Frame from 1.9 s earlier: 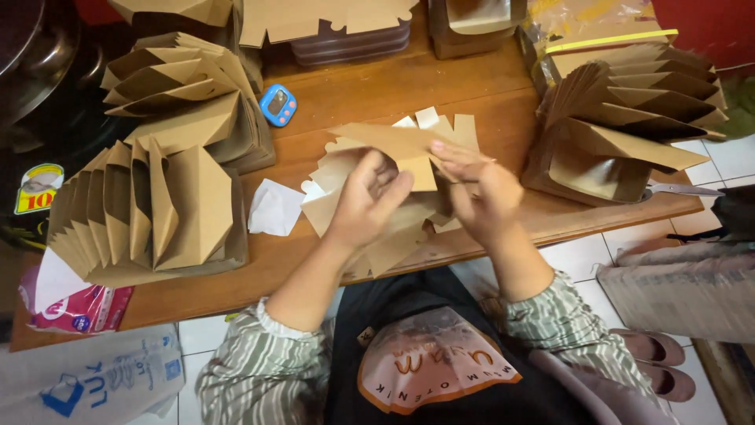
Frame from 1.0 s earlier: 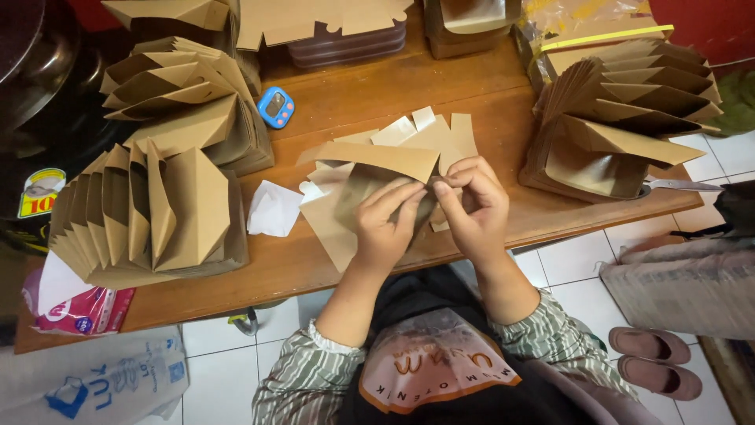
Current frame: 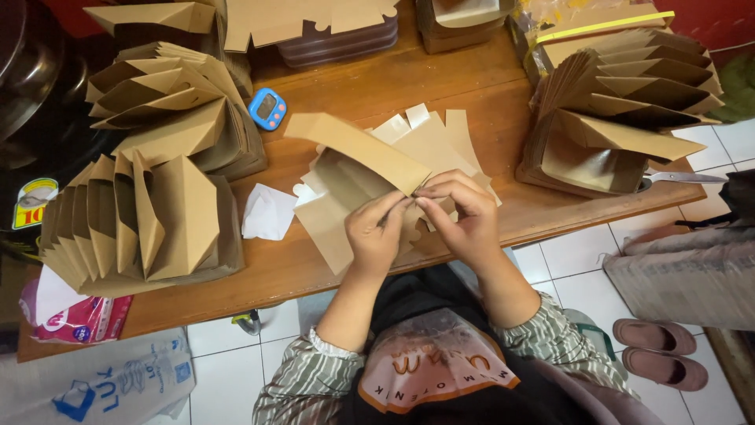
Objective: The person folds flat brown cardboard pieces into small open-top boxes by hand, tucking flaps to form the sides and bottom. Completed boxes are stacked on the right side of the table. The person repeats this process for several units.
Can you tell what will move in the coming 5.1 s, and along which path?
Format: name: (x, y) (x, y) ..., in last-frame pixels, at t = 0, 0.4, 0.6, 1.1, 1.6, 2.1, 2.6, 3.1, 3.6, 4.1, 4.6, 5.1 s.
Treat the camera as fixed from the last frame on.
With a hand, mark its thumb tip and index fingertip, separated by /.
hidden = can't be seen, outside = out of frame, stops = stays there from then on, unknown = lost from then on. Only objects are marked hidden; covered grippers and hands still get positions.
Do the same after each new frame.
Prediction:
brown cardboard box with lid: (368, 175) (380, 171) (394, 184) (403, 178) (381, 145) (366, 172) (368, 162) (372, 160) (363, 162) (357, 166) (366, 164) (362, 176)
left hand: (411, 198)/(409, 192) (418, 203)/(404, 181) (389, 202)/(393, 197) (297, 160)/(293, 129) (378, 179)/(377, 179) (400, 175)/(395, 167) (405, 193)/(403, 181) (409, 196)/(408, 188) (408, 196)/(404, 189) (407, 198)/(400, 187) (409, 202)/(405, 188) (396, 202)/(389, 181)
right hand: (415, 198)/(420, 198) (411, 207)/(418, 209) (477, 165)/(471, 144) (438, 167)/(440, 155) (403, 182)/(413, 167) (413, 179)/(426, 181) (415, 181)/(426, 183) (415, 192)/(421, 190) (416, 189)/(416, 188) (417, 195)/(417, 192) (417, 198)/(426, 196) (409, 197)/(416, 207)

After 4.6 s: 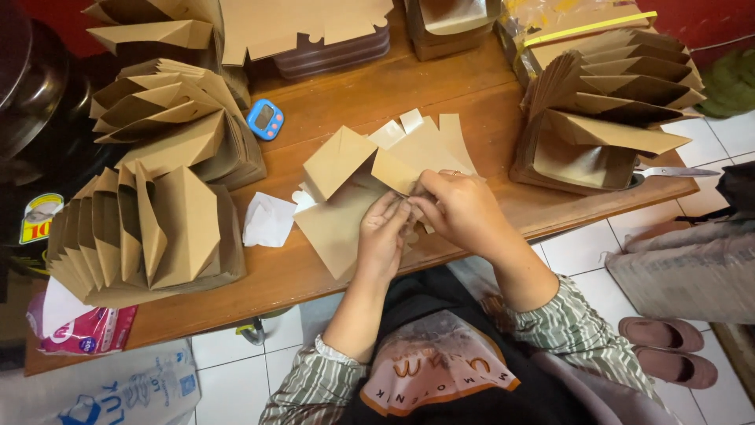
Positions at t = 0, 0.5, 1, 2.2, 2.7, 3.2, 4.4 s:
brown cardboard box with lid: (363, 168) (360, 180) (366, 199) (400, 252) (410, 264) (404, 275) (416, 228)
left hand: (407, 203)/(402, 191) (394, 204)/(386, 184) (362, 205)/(358, 213) (327, 212)/(355, 186) (368, 213)/(368, 229) (369, 216)/(373, 226) (348, 205)/(364, 166)
right hand: (414, 199)/(422, 196) (407, 197)/(413, 208) (438, 192)/(452, 154) (456, 181)/(432, 169) (432, 197)/(440, 201) (429, 199)/(427, 214) (458, 194)/(457, 201)

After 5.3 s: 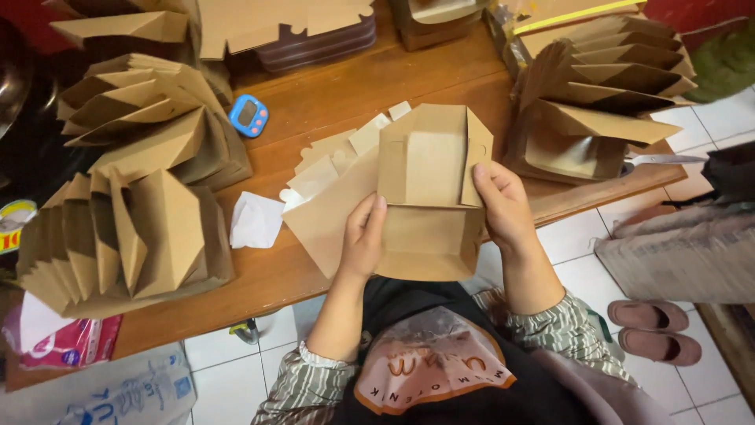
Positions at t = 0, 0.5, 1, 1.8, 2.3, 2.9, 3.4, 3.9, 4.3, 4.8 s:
brown cardboard box with lid: (432, 195) (429, 137) (517, 125) (533, 102) (533, 102) (533, 102) (504, 146) hidden hidden hidden
stack of nested cardboard boxes: (596, 99) (597, 106) (715, 114) (661, 97) (656, 98) (662, 101) (666, 74) (589, 98) (595, 102) (587, 99)
left hand: (385, 197)/(403, 202) (383, 157)/(394, 150) (478, 131)/(481, 128) (576, 137)/(584, 101) (561, 155)/(570, 132) (558, 142)/(569, 138) (506, 150)/(503, 112) (504, 173)/(494, 123) (509, 179)/(498, 122) (500, 180)/(493, 126)
right hand: (478, 167)/(466, 173) (554, 173)/(556, 173) (646, 181)/(656, 183) (605, 183)/(618, 178) (596, 186)/(610, 171) (602, 190)/(619, 194) (607, 158)/(625, 160) (541, 162)/(549, 168) (556, 166)/(548, 161) (549, 167)/(542, 164)

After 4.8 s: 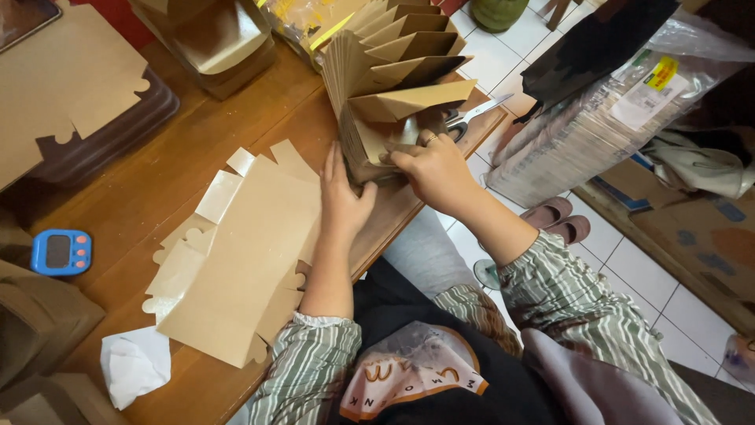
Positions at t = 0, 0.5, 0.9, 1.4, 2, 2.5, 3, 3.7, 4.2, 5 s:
brown cardboard box blank: (242, 257) (242, 257) (242, 257) (242, 257) (242, 257) (242, 257) (262, 247) (244, 224) (187, 229) (198, 251)
left hand: (369, 186)/(338, 141) (363, 188)/(339, 142) (361, 178)/(330, 139) (346, 145)/(325, 118) (341, 144)/(329, 113) (353, 139)/(322, 106) (235, 302)/(214, 278) (257, 301)/(249, 296) (244, 296)/(241, 286) (256, 270)/(250, 258)
right hand: (398, 162)/(393, 161) (393, 164)/(389, 167) (381, 185)/(385, 176) (424, 121)/(410, 105) (430, 122)/(420, 104) (455, 117)/(446, 100) (317, 227)/(304, 213) (304, 268)/(287, 255) (280, 352)/(259, 331) (257, 302)/(263, 288)

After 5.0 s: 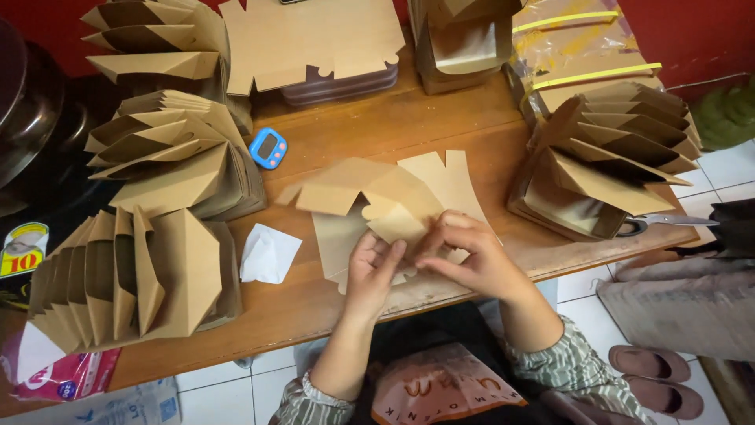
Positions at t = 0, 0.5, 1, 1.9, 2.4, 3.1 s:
brown cardboard box blank: (366, 201) (362, 218) (356, 208) (410, 197) (386, 197) (366, 217)
left hand: (402, 241)/(399, 229) (407, 244)/(404, 241) (408, 244)/(409, 251) (400, 243)/(409, 246) (390, 238)/(393, 230) (414, 248)/(406, 226)
right hand: (413, 268)/(421, 260) (411, 240)/(420, 246) (422, 240)/(429, 243) (435, 228)/(423, 205) (427, 234)/(417, 234) (402, 268)/(414, 250)

